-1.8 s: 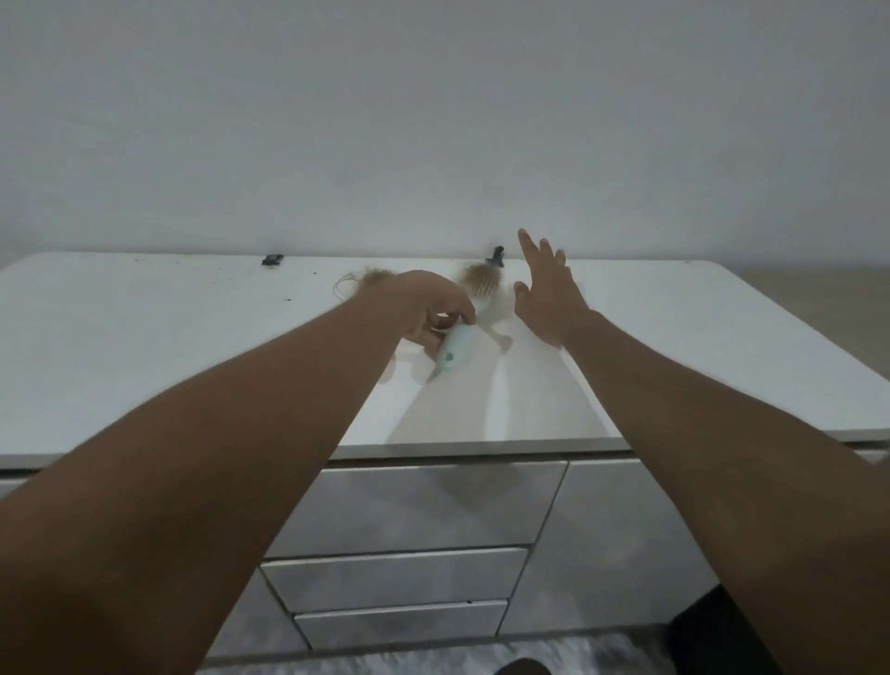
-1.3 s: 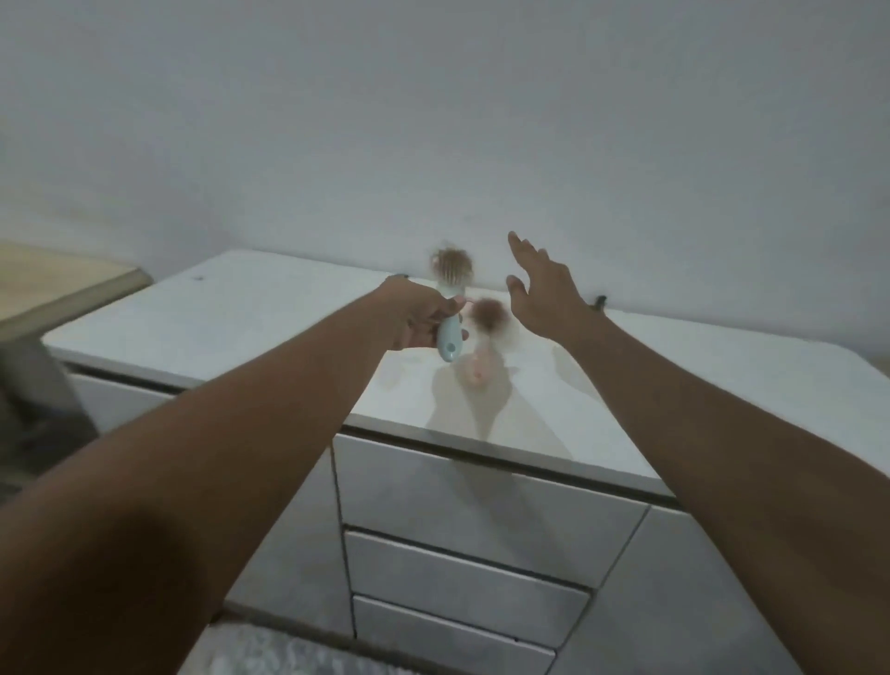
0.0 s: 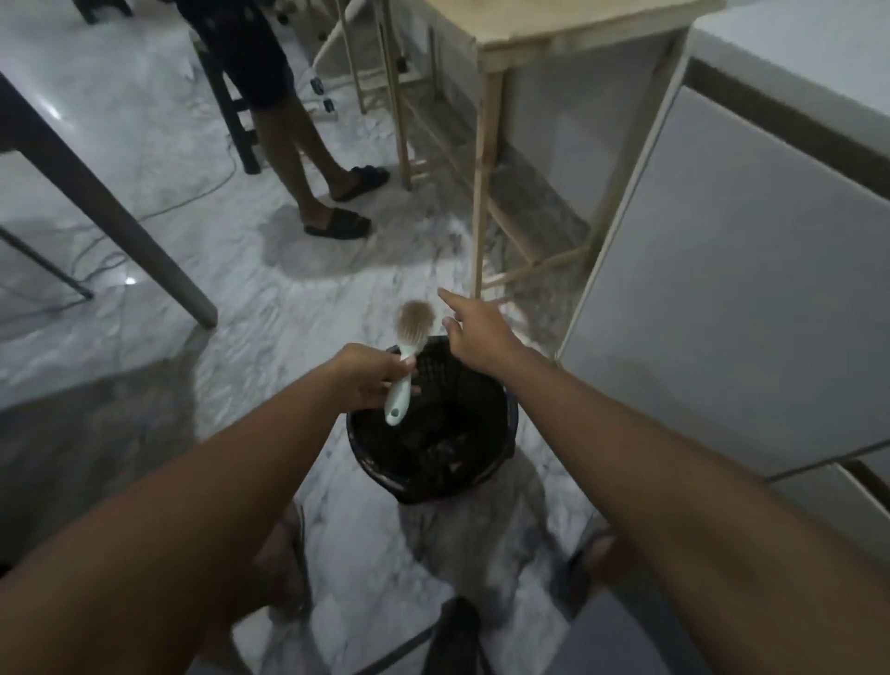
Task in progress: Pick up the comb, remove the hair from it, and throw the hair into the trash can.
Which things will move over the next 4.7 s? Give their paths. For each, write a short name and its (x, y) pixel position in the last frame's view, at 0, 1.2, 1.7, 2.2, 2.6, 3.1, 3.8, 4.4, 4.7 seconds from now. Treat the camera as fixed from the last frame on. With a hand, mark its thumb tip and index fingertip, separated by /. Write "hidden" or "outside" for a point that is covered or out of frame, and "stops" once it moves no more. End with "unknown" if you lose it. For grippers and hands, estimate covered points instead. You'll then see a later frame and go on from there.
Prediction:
mint green hairbrush: (407, 359) (386, 430) (391, 428) (389, 428) (382, 423) (396, 422) (392, 417) (405, 421) (397, 421)
clump of brown hair: (414, 322) (428, 373) hidden hidden hidden hidden hidden hidden hidden
left hand: (416, 367)/(409, 373) (386, 441)/(396, 445) (390, 439)/(399, 434) (391, 437)/(401, 441) (384, 432)/(396, 435) (400, 441)/(410, 434) (396, 437)/(401, 423) (406, 439)/(415, 426) (400, 440)/(407, 428)
right hand: (447, 324)/(444, 295) (468, 355)/(465, 356) (424, 395)/(437, 369) (424, 367)/(423, 368) (468, 421)/(470, 418) (416, 391)/(417, 387) (457, 436)/(470, 424) (413, 381)/(415, 380) (445, 341)/(444, 343)

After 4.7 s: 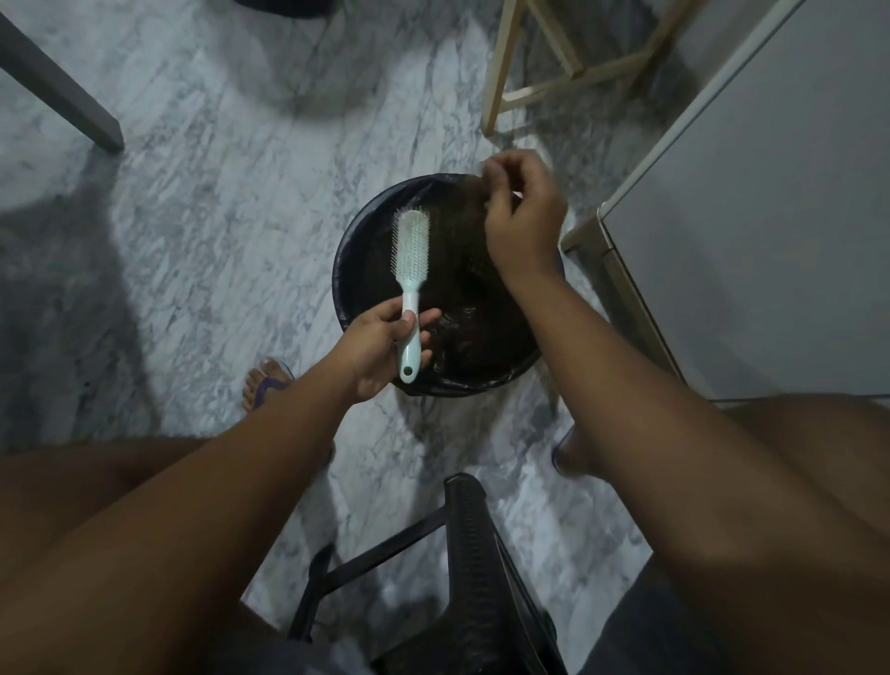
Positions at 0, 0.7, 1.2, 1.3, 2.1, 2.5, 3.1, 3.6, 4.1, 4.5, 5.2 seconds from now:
mint green hairbrush: (410, 292) (420, 288) (414, 293) (412, 292) (422, 293) (411, 298) (420, 295) (414, 292) (431, 299) (422, 302) (431, 289)
right hand: (497, 168)/(492, 173) (431, 230)/(449, 206) (446, 174)/(454, 181) (474, 138)/(478, 150) (427, 225)/(438, 215) (482, 175)/(478, 177) (458, 232)/(450, 215) (413, 236)/(430, 219) (439, 242)/(442, 249) (488, 207)/(473, 207) (463, 191)/(461, 202)

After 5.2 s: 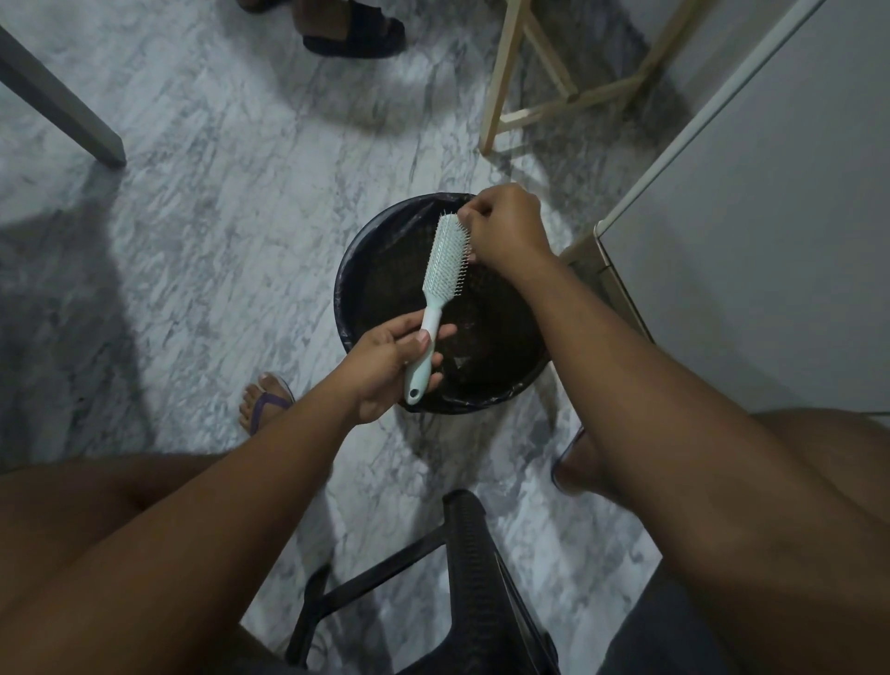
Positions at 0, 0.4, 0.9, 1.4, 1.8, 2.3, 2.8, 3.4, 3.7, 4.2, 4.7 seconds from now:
mint green hairbrush: (434, 306) (418, 299) (424, 306) (415, 304) (418, 301) (422, 300) (437, 301) (427, 307) (429, 311) (418, 304) (420, 299)
left hand: (429, 338)/(442, 317) (416, 328)/(431, 310) (423, 331)/(437, 314) (414, 331)/(429, 317) (414, 327)/(432, 316) (420, 325)/(435, 315) (432, 325)/(446, 316) (423, 333)/(435, 323) (424, 338)/(436, 328) (416, 333)/(432, 323) (418, 325)/(436, 315)
right hand: (466, 211)/(464, 221) (497, 214)/(493, 225) (431, 266)/(448, 276) (462, 252)/(464, 259) (435, 279)/(444, 276) (452, 251)/(462, 230) (437, 237)/(447, 241) (406, 241)/(452, 206) (417, 249)/(446, 224) (462, 281)/(469, 292) (447, 260)/(448, 260)

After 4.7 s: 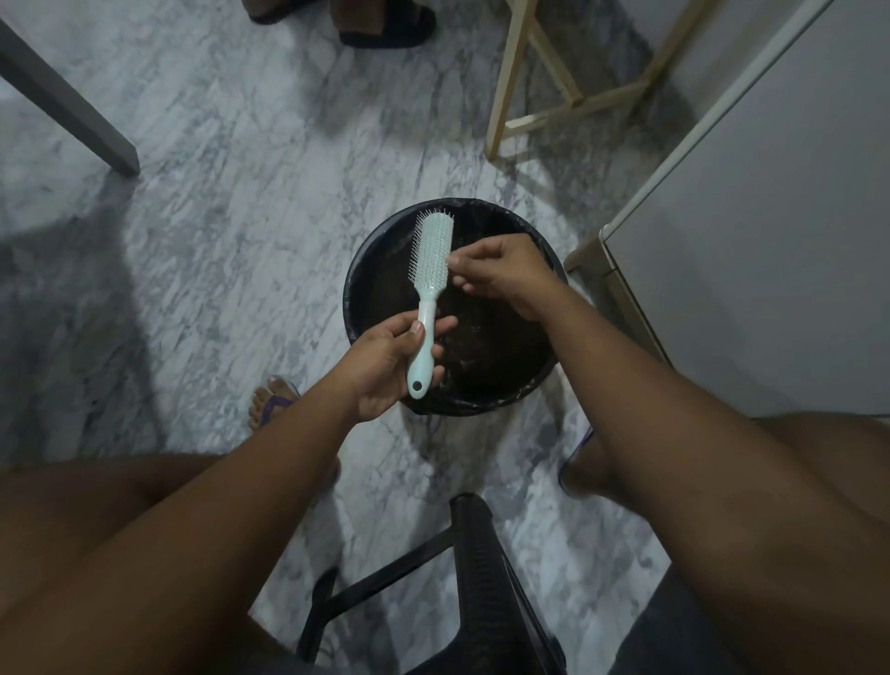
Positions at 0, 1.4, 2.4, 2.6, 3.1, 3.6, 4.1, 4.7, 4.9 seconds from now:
mint green hairbrush: (427, 302) (432, 308) (436, 310) (435, 309) (432, 301) (428, 301) (433, 300) (447, 305) (444, 311)
right hand: (454, 264)/(454, 264) (489, 240)/(485, 228) (429, 269)/(447, 253) (430, 265)/(444, 265) (479, 249)/(471, 259) (493, 249)/(488, 256) (483, 245)/(478, 247) (447, 220)/(466, 217) (491, 190)/(498, 217)

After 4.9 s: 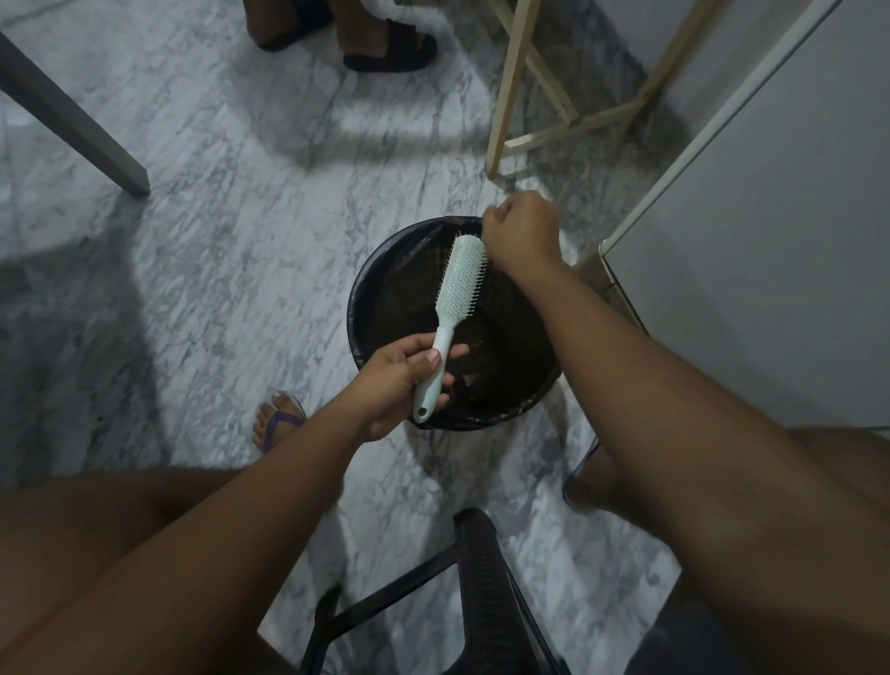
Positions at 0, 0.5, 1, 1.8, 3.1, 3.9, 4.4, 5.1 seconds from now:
mint green hairbrush: (446, 327) (434, 322) (434, 322) (435, 313) (427, 309) (433, 318) (458, 345) (683, 154)
left hand: (437, 356)/(452, 344) (431, 349)/(449, 339) (431, 347)/(448, 339) (431, 338)/(448, 330) (424, 332)/(440, 324) (428, 342)/(445, 333) (448, 382)/(461, 377) (653, 221)/(674, 227)
right hand: (491, 209)/(499, 235) (461, 238)/(458, 262) (490, 210)/(481, 212) (485, 258)/(476, 254) (471, 276)/(471, 274) (479, 239)/(485, 234) (465, 294)/(467, 285) (687, 78)/(680, 120)

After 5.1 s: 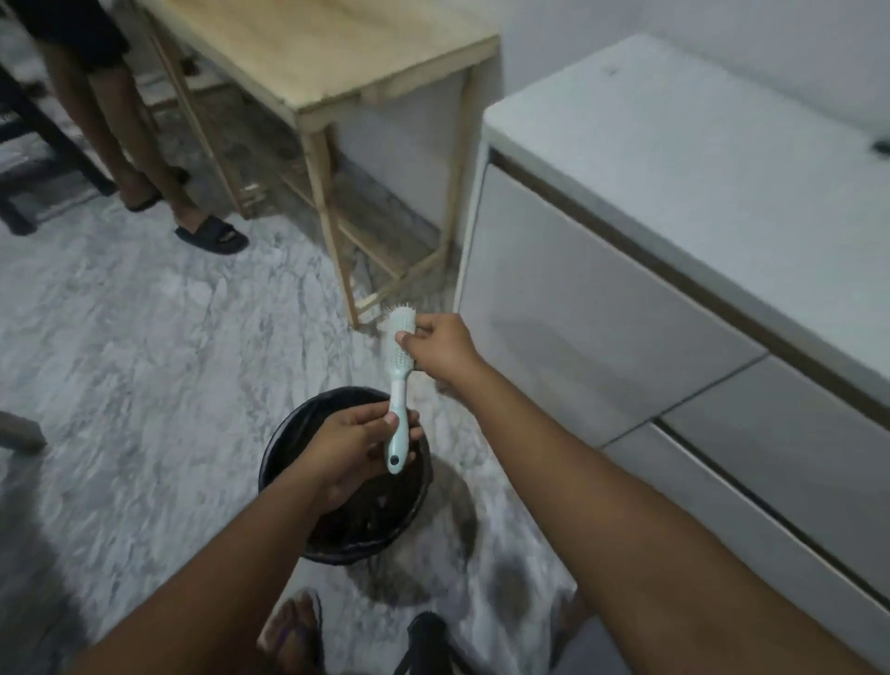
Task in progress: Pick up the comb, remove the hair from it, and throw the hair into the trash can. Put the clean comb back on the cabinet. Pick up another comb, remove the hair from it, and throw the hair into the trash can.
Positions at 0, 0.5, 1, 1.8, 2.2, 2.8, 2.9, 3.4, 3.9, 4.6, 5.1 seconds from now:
mint green hairbrush: (399, 381) outside outside outside outside outside outside outside hidden hidden hidden
pink hairbrush: hidden outside outside outside outside outside outside outside (498, 149) (299, 432) (316, 513)
left hand: (395, 419)/(410, 414) outside outside outside outside outside outside outside (516, 170)/(514, 159) (314, 446)/(304, 443) (334, 530)/(324, 525)
right hand: (396, 337)/(409, 344) outside outside outside outside outside outside outside (606, 45)/(609, 76) (317, 395)/(330, 371) (322, 479)/(330, 449)

